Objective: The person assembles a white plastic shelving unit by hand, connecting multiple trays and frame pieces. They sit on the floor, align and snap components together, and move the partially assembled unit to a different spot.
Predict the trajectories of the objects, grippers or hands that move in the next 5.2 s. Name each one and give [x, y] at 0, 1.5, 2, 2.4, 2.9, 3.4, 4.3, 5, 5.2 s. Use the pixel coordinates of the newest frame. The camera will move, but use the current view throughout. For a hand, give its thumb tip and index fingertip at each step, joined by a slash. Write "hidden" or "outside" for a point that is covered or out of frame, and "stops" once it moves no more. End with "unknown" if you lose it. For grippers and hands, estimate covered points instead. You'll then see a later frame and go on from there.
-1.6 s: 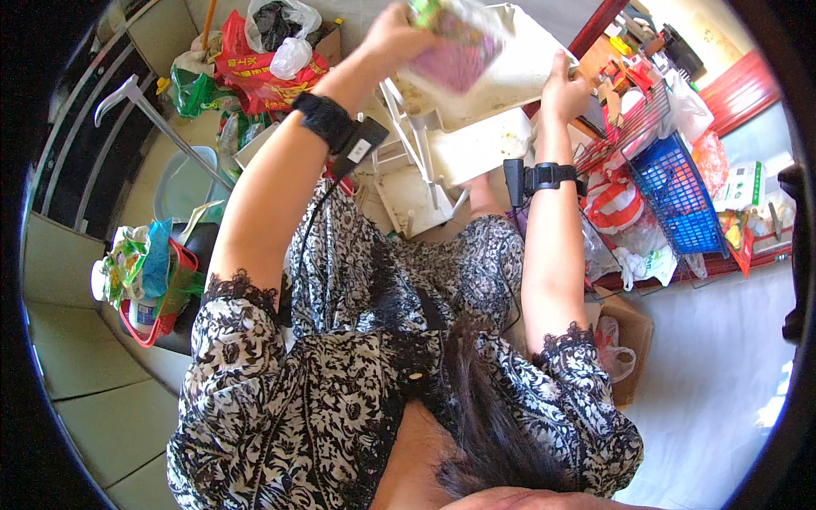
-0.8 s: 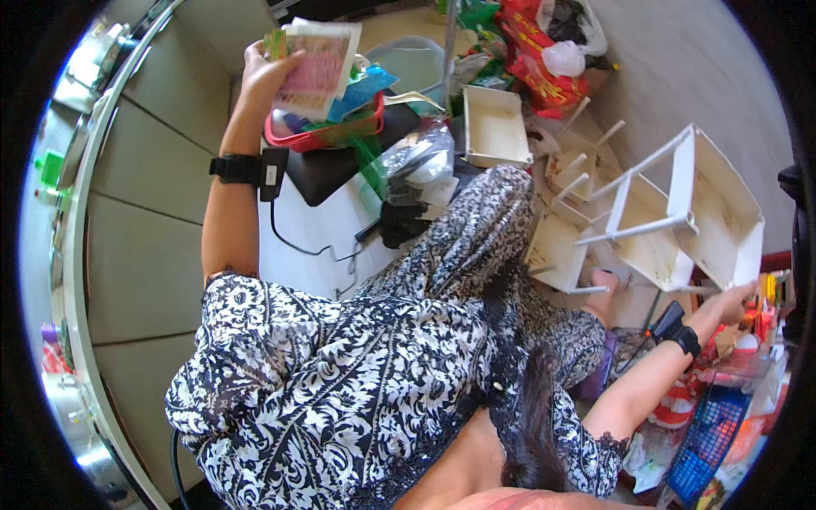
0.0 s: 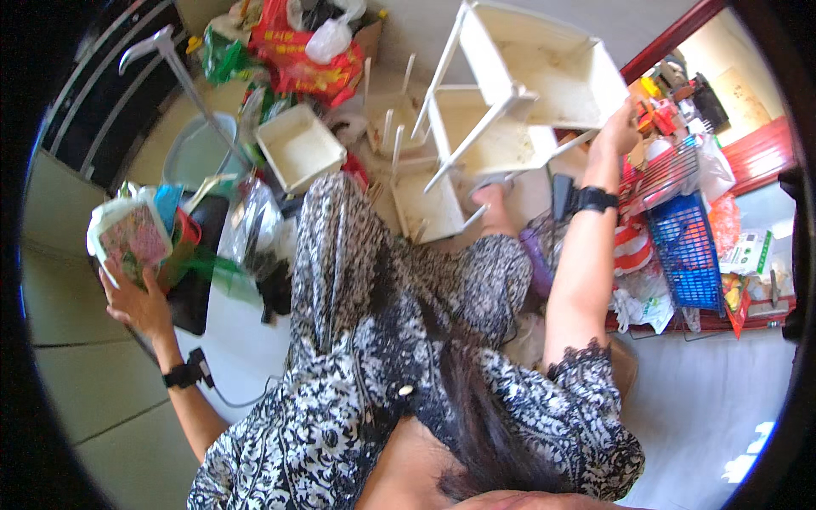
bunch of pink and green packets: [133, 237] [152, 227] [152, 227] [152, 227] [152, 227] [152, 227] hidden hidden hidden
two-tier white plastic shelf unit: [516, 92] [527, 70] [516, 63] [505, 36] [514, 28] [542, 33] [602, 131] [660, 99] [700, 83]
white tray with posts and casters: [428, 204] [428, 204] [428, 204] [428, 204] [428, 204] [428, 204] [433, 193] [449, 178] [468, 158]
left hand: [147, 256]/[108, 253] [485, 117]/[480, 83] [456, 17]/[460, 48] outside outside [400, 25]/[396, 8] [425, 307]/[413, 293] [403, 302]/[402, 282] [394, 263]/[385, 269]
right hand: [636, 95]/[621, 106] [649, 93]/[633, 98] [641, 79]/[622, 82] [602, 61]/[589, 64] [620, 59]/[611, 83] [627, 87]/[611, 105] [663, 159]/[647, 169] [725, 139]/[710, 156] [758, 132]/[743, 149]

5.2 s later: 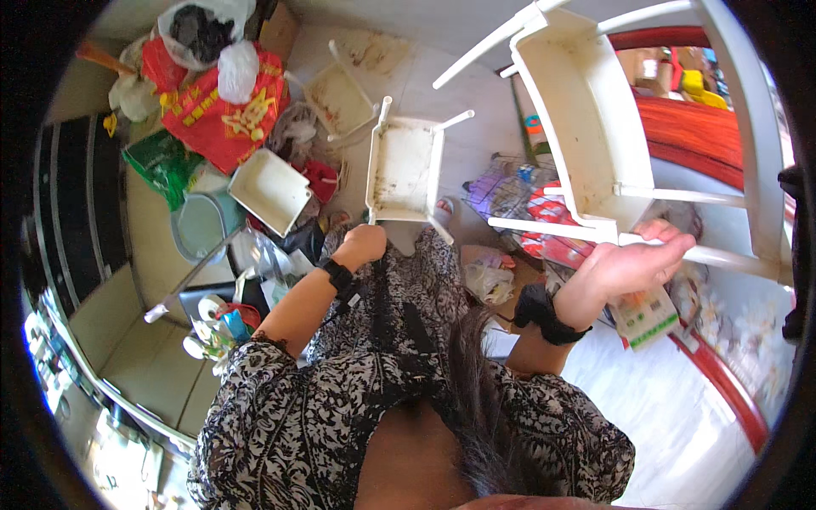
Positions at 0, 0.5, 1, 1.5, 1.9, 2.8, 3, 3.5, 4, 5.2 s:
two-tier white plastic shelf unit: [653, 134] [764, 236] [779, 263] hidden [781, 144] hidden outside outside hidden hidden
white tray with posts and casters: [405, 170] [424, 116] [548, 100] [542, 68] [528, 39] [579, 47] [585, 59] [501, 42] outside hidden
left hand: [375, 246]/[371, 249] [365, 169]/[364, 166] [443, 84]/[440, 87] [444, 60]/[442, 65] [453, 66]/[449, 68] [488, 95]/[481, 92] [485, 116]/[476, 116] [405, 86]/[403, 86] [330, 10]/[329, 16] unknown
right hand: [693, 238]/[659, 242] [760, 352]/[740, 351] [765, 349]/[750, 346] unknown

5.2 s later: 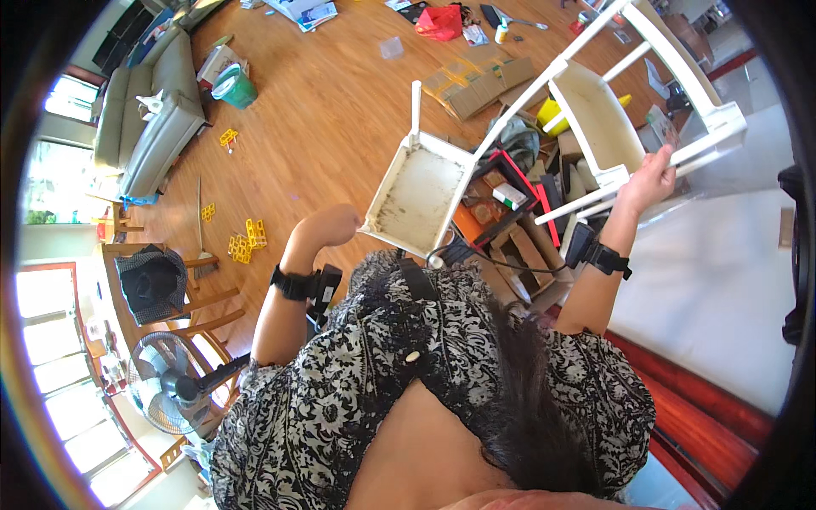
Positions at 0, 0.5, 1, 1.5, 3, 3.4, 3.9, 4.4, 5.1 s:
two-tier white plastic shelf unit: [631, 96] [502, 3] outside [577, 2] outside outside outside outside [539, 13]
white tray with posts and casters: [420, 194] [378, 63] [414, 46] outside outside outside outside outside outside
left hand: [347, 228]/[355, 228] [343, 86]/[340, 87] [387, 53]/[388, 55] outside outside outside outside outside outside
right hand: [669, 147]/[647, 160] outside outside [578, 12]/[566, 17] outside outside outside/[579, 7] outside/[550, 2] [540, 10]/[533, 14]

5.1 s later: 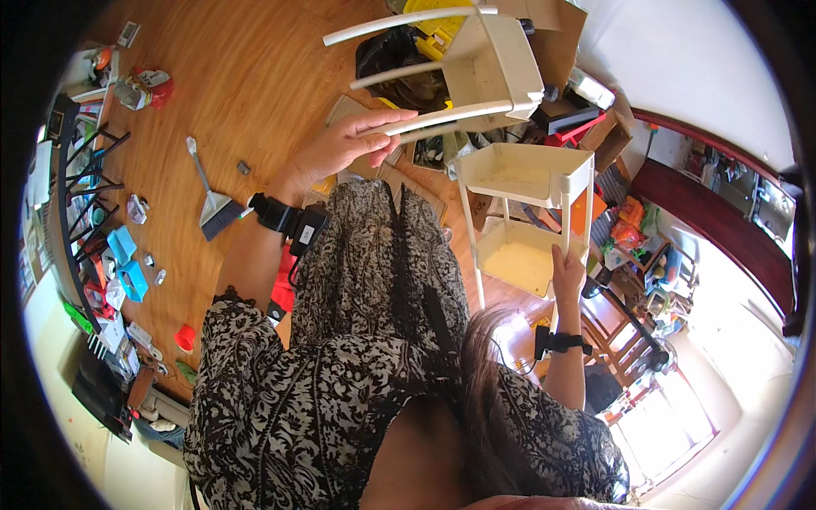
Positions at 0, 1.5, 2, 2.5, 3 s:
two-tier white plastic shelf unit: [525, 214] [501, 186] [488, 189] [487, 194] [511, 172]
white tray with posts and casters: [487, 70] [467, 48] [442, 66] [464, 69] [466, 72]
left hand: [395, 139]/[415, 116] [387, 70]/[382, 78] [380, 64]/[377, 63] [414, 44]/[415, 53] [403, 62]/[408, 66]
right hand: [556, 245]/[559, 261] [522, 214]/[529, 226] [505, 214]/[513, 227] [499, 224]/[507, 236] [523, 207]/[529, 219]

